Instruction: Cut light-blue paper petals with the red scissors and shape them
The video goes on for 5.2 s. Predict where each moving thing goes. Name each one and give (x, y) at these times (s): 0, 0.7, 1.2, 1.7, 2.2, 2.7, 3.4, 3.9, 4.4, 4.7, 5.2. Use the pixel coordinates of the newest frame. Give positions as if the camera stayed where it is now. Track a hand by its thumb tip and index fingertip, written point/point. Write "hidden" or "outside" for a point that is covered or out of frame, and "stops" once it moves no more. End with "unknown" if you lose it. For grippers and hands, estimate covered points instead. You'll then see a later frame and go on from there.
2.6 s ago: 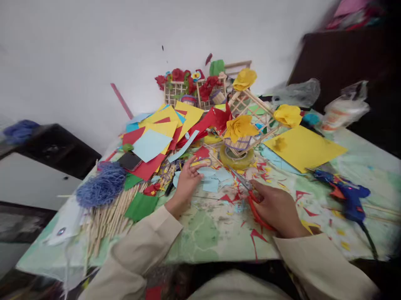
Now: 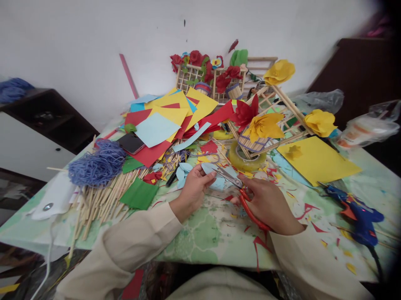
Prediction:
left hand: (219, 173)/(213, 166) (220, 176)/(213, 166) (219, 173)/(213, 167) (220, 173)/(212, 168) (219, 173)/(210, 167) (216, 171)/(208, 160) (214, 169)/(206, 155) (220, 174)/(211, 158) (219, 174)/(210, 157) (217, 171)/(208, 155) (221, 175)/(213, 157)
right hand: (234, 195)/(237, 177) (233, 197)/(235, 180) (233, 197)/(235, 180) (234, 197)/(233, 184) stops

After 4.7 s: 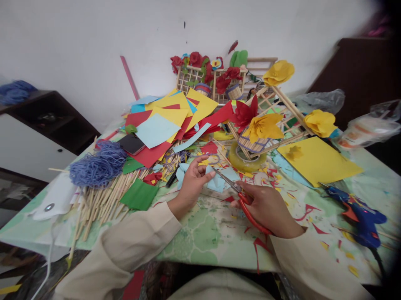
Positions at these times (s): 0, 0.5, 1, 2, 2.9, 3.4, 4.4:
light-blue paper petal: (209, 170) (211, 173) (212, 174) (222, 189) (212, 177) stops
left hand: (217, 172)/(208, 156) (221, 176)/(212, 158) (220, 175)/(211, 158) (232, 194)/(223, 168) (221, 181)/(212, 155) stops
right hand: (234, 199)/(233, 187) (233, 200)/(234, 187) (235, 196)/(237, 184) (233, 198)/(231, 186) (240, 201)/(239, 187) stops

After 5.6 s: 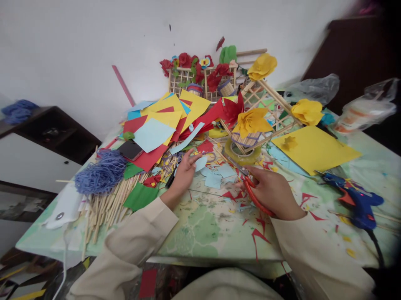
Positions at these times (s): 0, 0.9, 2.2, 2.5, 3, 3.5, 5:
red-handled scissors: (247, 180) (267, 193) (277, 193) stops
right hand: (242, 181)/(243, 168) (266, 193)/(261, 178) (224, 183)/(221, 173) (222, 190)/(216, 182) (221, 184)/(220, 185) (221, 181)/(222, 183) (222, 181)/(226, 184)

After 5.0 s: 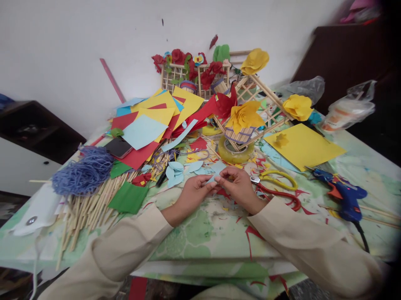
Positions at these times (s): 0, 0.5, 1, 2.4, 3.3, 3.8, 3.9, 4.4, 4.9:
left hand: (220, 184)/(221, 179) (215, 178)/(217, 178) (212, 176)/(211, 171) (214, 178)/(210, 175) (219, 185)/(212, 187) (221, 185)/(218, 188) (221, 185)/(218, 188) (222, 188)/(220, 188) (219, 182)/(222, 184)
right hand: (216, 177)/(219, 181) (217, 178)/(216, 180) (219, 176)/(218, 168) (222, 183)/(216, 176) (217, 177)/(219, 181) (215, 179)/(218, 180) (215, 179)/(218, 180) (215, 182)/(219, 173) (216, 179)/(218, 177)

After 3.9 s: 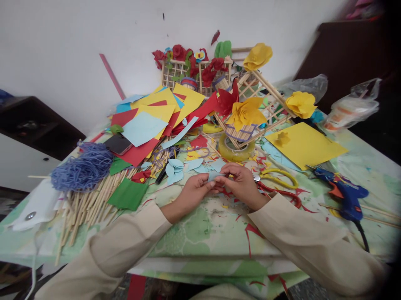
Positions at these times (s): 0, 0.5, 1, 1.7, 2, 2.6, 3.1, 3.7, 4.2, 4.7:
small light-blue paper square: (214, 176) (216, 177) (213, 176) (213, 176) (214, 175) (213, 178) (213, 186) (214, 185) (214, 188) (219, 185)
left hand: (221, 183)/(218, 185) (222, 185)/(220, 186) (219, 179)/(221, 182) (215, 179)/(218, 185) (213, 177)/(219, 185) (215, 181)/(215, 172) (214, 177)/(216, 180) (218, 179)/(217, 182) (220, 183)/(218, 184) (221, 182)/(217, 186)
right hand: (215, 177)/(218, 178) (215, 179)/(219, 171) (216, 176)/(218, 175) (217, 176)/(218, 175) (219, 173)/(221, 174) (219, 175)/(219, 169) (219, 178)/(216, 172) (217, 177)/(219, 180) (218, 177)/(220, 182) (216, 176)/(227, 188)

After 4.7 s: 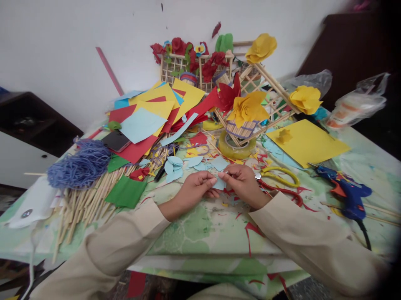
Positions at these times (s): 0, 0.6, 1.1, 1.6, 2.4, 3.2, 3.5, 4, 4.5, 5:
red-handled scissors: (273, 187) (273, 187) (273, 187) (273, 187) (273, 187) (261, 182) (273, 179) (223, 169) (227, 177) (225, 179)
small light-blue paper square: (219, 183) (224, 180) (216, 170) (218, 179) (213, 175) (193, 161) (183, 155) (186, 156) (190, 159) (192, 163)
left hand: (221, 180)/(218, 184) (224, 190)/(224, 171) (214, 171)/(213, 177) (220, 180)/(212, 178) (211, 172)/(206, 170) (199, 163)/(191, 152) (191, 156)/(180, 145) (193, 157)/(183, 146) (199, 162)/(188, 148) (202, 164)/(191, 148)
right hand: (217, 174)/(227, 186) (224, 167)/(233, 181) (214, 179)/(220, 179) (218, 175)/(224, 182) (215, 177)/(227, 188) (266, 190)/(265, 176) (288, 183)/(278, 162) (221, 173)/(220, 156) (224, 180)/(223, 163) (223, 183)/(222, 165)

